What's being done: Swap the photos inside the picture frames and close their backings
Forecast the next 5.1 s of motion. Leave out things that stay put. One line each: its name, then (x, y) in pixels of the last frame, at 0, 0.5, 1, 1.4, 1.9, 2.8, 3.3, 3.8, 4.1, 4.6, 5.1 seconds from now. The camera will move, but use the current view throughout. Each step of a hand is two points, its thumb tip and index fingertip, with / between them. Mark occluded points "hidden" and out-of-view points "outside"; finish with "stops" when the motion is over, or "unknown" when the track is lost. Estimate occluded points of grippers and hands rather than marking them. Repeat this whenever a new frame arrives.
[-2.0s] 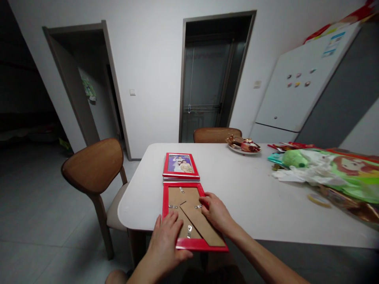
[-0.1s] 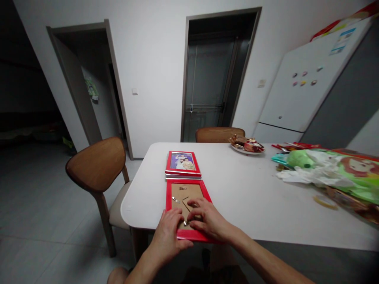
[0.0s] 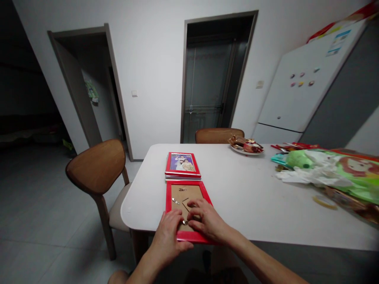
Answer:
red picture frame: (189, 209) (192, 210) (194, 211) (193, 211) (193, 213) (202, 210) (207, 214) stops
brown backing board with stand: (188, 207) (190, 205) (157, 203) (151, 206) (148, 207) stops
photo of couple with red dress: hidden hidden (192, 210) (192, 209) (192, 211) (178, 194) (173, 208) (175, 209) (171, 201) (188, 199) (204, 208)
left hand: (190, 250)/(185, 220) (188, 236)/(178, 205) (149, 201)/(145, 195) (139, 206)/(138, 200) (180, 224)/(179, 206) (177, 213)/(177, 192) (158, 220)/(156, 207) (169, 228)/(170, 208) (175, 227)/(180, 203) (177, 200)/(176, 192) (191, 233)/(192, 213)
right hand: (191, 222)/(187, 219) (196, 211)/(190, 197) (200, 199)/(198, 190) (211, 205)/(208, 192) (209, 205)/(211, 191) (212, 199)/(214, 184) (220, 203)/(216, 194) (201, 204)/(198, 192) (180, 200)/(184, 182) (199, 196)/(194, 189) (212, 198)/(204, 190)

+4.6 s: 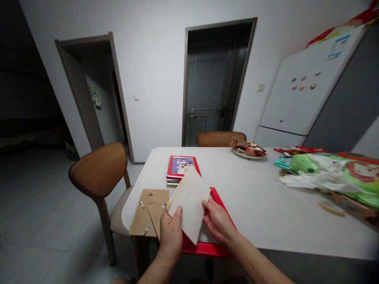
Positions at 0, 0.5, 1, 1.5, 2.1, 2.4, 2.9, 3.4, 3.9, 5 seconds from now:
red picture frame: (206, 220) (206, 220) (206, 220) (206, 220) (206, 220) (203, 218) (199, 215) stops
brown backing board with stand: (149, 212) (149, 212) (149, 212) (153, 213) (182, 212) (201, 215) (198, 213) stops
photo of couple with red dress: (189, 204) (206, 213) (203, 216) (204, 215) (204, 215) hidden hidden hidden hidden hidden
left hand: (179, 204)/(178, 196) (193, 239)/(193, 218) (196, 238)/(198, 227) (145, 239)/(145, 216) (180, 239)/(178, 215) (202, 244)/(199, 223) (201, 252)/(195, 229) (198, 255)/(194, 238) (197, 255)/(193, 239) (194, 253)/(191, 238)
right hand: (201, 200)/(196, 193) (214, 203)/(206, 195) (211, 204)/(213, 201) (168, 223)/(168, 211) (203, 231)/(192, 211) (224, 235)/(213, 218) (216, 234)/(208, 220) (211, 209)/(207, 208) (212, 215)/(207, 212) (192, 215)/(186, 211)

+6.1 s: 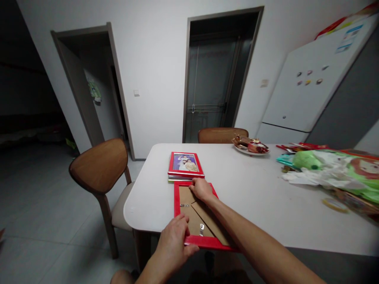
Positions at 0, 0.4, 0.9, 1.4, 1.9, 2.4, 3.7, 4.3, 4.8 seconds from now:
red picture frame: (200, 213) (200, 215) (220, 200) (257, 203) (249, 203) (254, 203) stops
brown backing board with stand: (197, 212) (199, 214) (214, 196) hidden hidden hidden hidden hidden hidden
photo of couple with red dress: hidden hidden hidden (256, 202) (248, 202) (253, 201) stops
red picture frame: (186, 163) (186, 163) (186, 163) (186, 163) (186, 163) (185, 164) (195, 215) stops
left hand: (195, 251)/(192, 230) (203, 254)/(204, 228) (223, 230)/(212, 213) (245, 227)/(238, 204) (222, 220)/(217, 202) (185, 192)/(181, 189) (212, 251)/(217, 235) (191, 252)/(191, 229) (190, 251)/(189, 224)
right hand: (190, 186)/(191, 187) (209, 187)/(206, 188) (210, 206)/(203, 203) (267, 196)/(264, 190) (248, 188)/(245, 182) (191, 179)/(189, 176) (215, 213)/(210, 200) (208, 203)/(204, 202) (194, 231)/(191, 233)

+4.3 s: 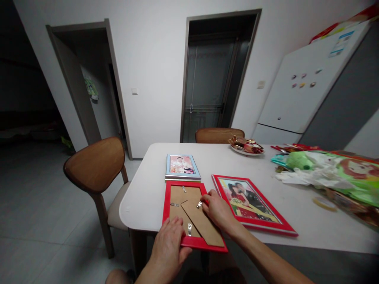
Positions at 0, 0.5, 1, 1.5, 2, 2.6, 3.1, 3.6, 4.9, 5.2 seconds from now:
red picture frame: (191, 214) (190, 214) (190, 214) (193, 215) (192, 214) (193, 214) (193, 214) (193, 214) (199, 211) (200, 210)
brown backing board with stand: (190, 212) (189, 212) (190, 211) (190, 214) (189, 211) (175, 203) (143, 205) (138, 207) stops
purple wedding photo: hidden hidden hidden hidden hidden hidden (185, 204) (185, 204) hidden (179, 186)
cream insert card with small picture: hidden hidden hidden hidden hidden (226, 249) (217, 234) (215, 233) (195, 206) (180, 186)
left hand: (186, 251)/(187, 229) (186, 250)/(185, 223) (184, 250)/(184, 222) (189, 254)/(188, 225) (190, 253)/(191, 232) (167, 206)/(161, 196) (132, 209)/(130, 200) (238, 276)/(236, 265) (213, 239)/(204, 206) (177, 214)/(177, 192)
right hand: (204, 203)/(201, 201) (189, 230)/(187, 233) (174, 205)/(174, 207) (184, 191)/(185, 190) (196, 219)/(192, 208) (192, 205)/(189, 195) (213, 229)/(208, 217) (213, 206)/(210, 199) (209, 195)/(208, 182) (206, 195)/(208, 180)

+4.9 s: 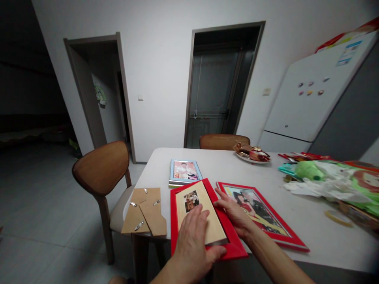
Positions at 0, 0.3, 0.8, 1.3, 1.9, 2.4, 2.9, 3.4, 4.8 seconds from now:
brown backing board with stand: (144, 211) (144, 211) (144, 211) (144, 211) (144, 211) (144, 211) (144, 211) (144, 210) (200, 216)
purple wedding photo: hidden (184, 192) (171, 216) (172, 214) hidden hidden hidden hidden hidden
cream insert card with small picture: (199, 213) (185, 192) hidden hidden (188, 210) (202, 218) (200, 217) (196, 216) hidden
left hand: (218, 249)/(209, 213) (181, 219)/(182, 198) (152, 229)/(150, 217) (171, 242)/(175, 218) (179, 212)/(175, 200) (189, 242)/(189, 221) (190, 242)/(192, 229) (155, 234)/(159, 215) (198, 257)/(197, 234)
right hand: (213, 203)/(213, 189) (211, 202)/(213, 187) (216, 210)/(212, 201) (189, 214)/(187, 196) (202, 207)/(196, 197) (211, 209)/(203, 196) (208, 207)/(209, 204) (184, 214)/(181, 205) (213, 229)/(207, 220)

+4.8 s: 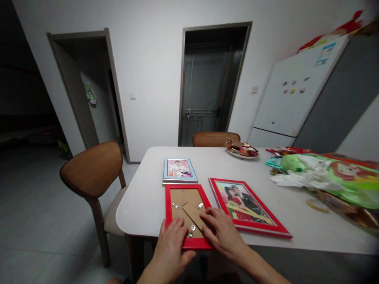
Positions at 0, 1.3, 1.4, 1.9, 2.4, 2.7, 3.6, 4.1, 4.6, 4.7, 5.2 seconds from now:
red picture frame: (190, 215) (189, 214) (188, 214) (188, 216) (190, 217) (192, 221) (217, 197) (244, 199) (246, 201) stops
brown backing board with stand: (189, 212) (188, 211) (187, 210) (186, 213) (188, 216) (189, 219) (213, 193) hidden hidden hidden hidden
light blue picture frame with photo: (179, 170) (179, 170) (179, 170) (179, 170) (179, 170) (179, 170) (179, 170) (179, 170) (179, 170) (179, 170) (179, 178)
left hand: (191, 252)/(189, 230) (188, 249)/(187, 225) (188, 249)/(187, 227) (187, 251)/(188, 234) (189, 257)/(187, 236) (189, 262)/(188, 236) (209, 210)/(186, 184) (235, 213)/(225, 195) (207, 214)/(204, 201) (196, 211)/(194, 199) (180, 207)/(180, 192)
right hand: (204, 224)/(199, 215) (190, 229)/(182, 224) (185, 217)/(179, 214) (177, 210)/(171, 210) (182, 190)/(184, 193) (187, 189)/(186, 192) (216, 203)/(214, 193) (264, 200)/(260, 192) (222, 189)/(218, 182) (201, 187)/(197, 180) (189, 196)/(184, 189)

